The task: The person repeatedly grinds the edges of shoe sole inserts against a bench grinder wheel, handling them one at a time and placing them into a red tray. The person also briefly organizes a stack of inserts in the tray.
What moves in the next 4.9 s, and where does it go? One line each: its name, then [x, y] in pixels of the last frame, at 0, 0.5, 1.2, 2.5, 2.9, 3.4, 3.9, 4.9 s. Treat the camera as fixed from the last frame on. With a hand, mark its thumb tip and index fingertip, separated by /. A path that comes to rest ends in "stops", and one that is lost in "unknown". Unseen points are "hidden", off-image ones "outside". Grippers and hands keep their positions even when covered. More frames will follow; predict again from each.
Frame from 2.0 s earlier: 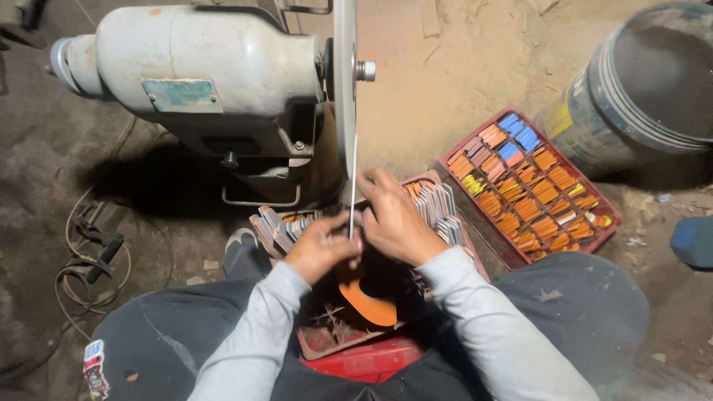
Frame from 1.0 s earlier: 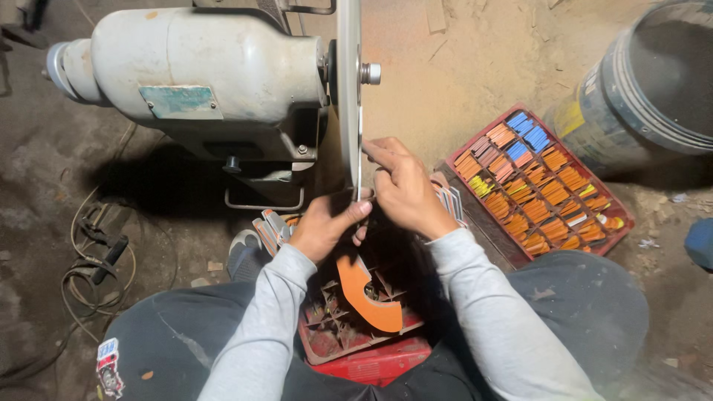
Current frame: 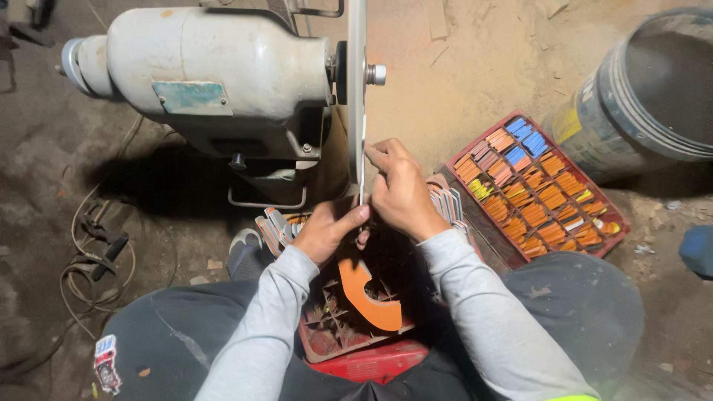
white curved insert: [363, 173] [363, 204] [359, 212] [384, 206] [377, 178] [362, 174] [384, 226] [370, 231]
left hand: [366, 212]/[371, 216] [371, 247]/[355, 221] [368, 252]/[354, 231] [359, 237]/[339, 197] [382, 231]/[381, 203] [364, 231]/[366, 211] [374, 280]/[373, 243] [353, 277]/[357, 246]
right hand: [387, 177]/[365, 150] [401, 201]/[385, 194] [389, 219]/[370, 208] [408, 225]/[411, 211] [384, 196]/[383, 178] [378, 196]/[363, 161] [397, 242]/[389, 220] [391, 241]/[373, 216]

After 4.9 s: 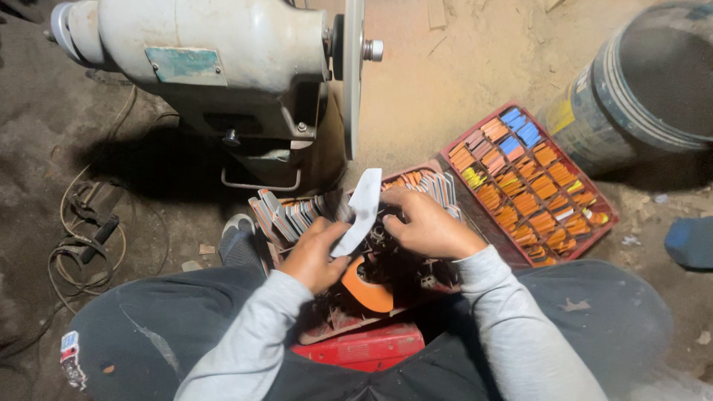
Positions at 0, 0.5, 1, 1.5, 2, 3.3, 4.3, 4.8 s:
white curved insert: [363, 212] [396, 250] [370, 160] [354, 172] [397, 228] [405, 264] stops
orange curved insert: [358, 288] [358, 288] [358, 288] [358, 288] [360, 291] [358, 146] [357, 147] [367, 176]
left hand: [346, 258]/[350, 228] [361, 301]/[366, 258] [380, 214]/[375, 185] [362, 228]/[363, 206] [361, 304]/[370, 256] [363, 196]/[363, 187] [363, 197]/[364, 189] [369, 225]/[365, 208]
right hand: [384, 221]/[367, 196] [411, 253]/[411, 242] [390, 165]/[376, 143] [375, 189]/[359, 157] [413, 237]/[409, 219] [377, 155]/[364, 126] [380, 157]/[360, 123] [393, 173]/[372, 153]

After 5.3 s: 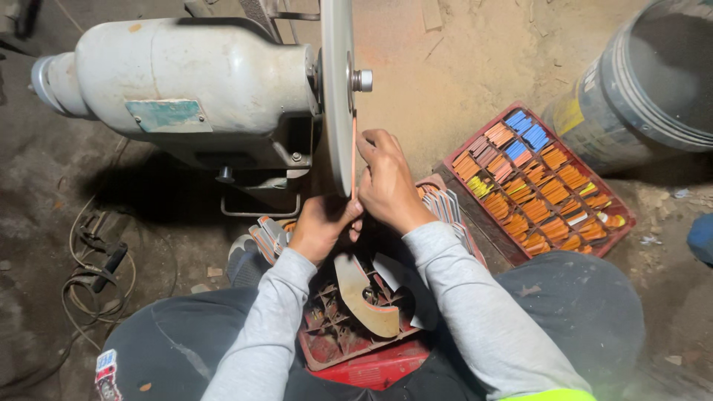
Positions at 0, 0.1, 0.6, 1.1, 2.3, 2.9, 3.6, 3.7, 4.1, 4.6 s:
orange curved insert: [354, 159] [354, 169] [366, 213] [355, 163] [358, 212] [375, 238] [354, 166] [354, 175] [361, 219] [354, 166]
left hand: [362, 204]/[361, 206] [359, 216]/[360, 217] [363, 255]/[349, 230] [360, 206]/[361, 211] [371, 255]/[370, 234] [379, 280]/[356, 219] [365, 216]/[366, 193] [364, 229]/[365, 204] [381, 269]/[351, 221] [365, 211]/[366, 205]
right hand: [374, 170]/[354, 135] [372, 180]/[353, 146] [396, 210]/[373, 195] [373, 174]/[355, 137] [384, 225]/[358, 189] [407, 224]/[401, 205] [377, 181]/[352, 145] [375, 191]/[351, 158] [396, 209]/[379, 204] [375, 173]/[352, 145]

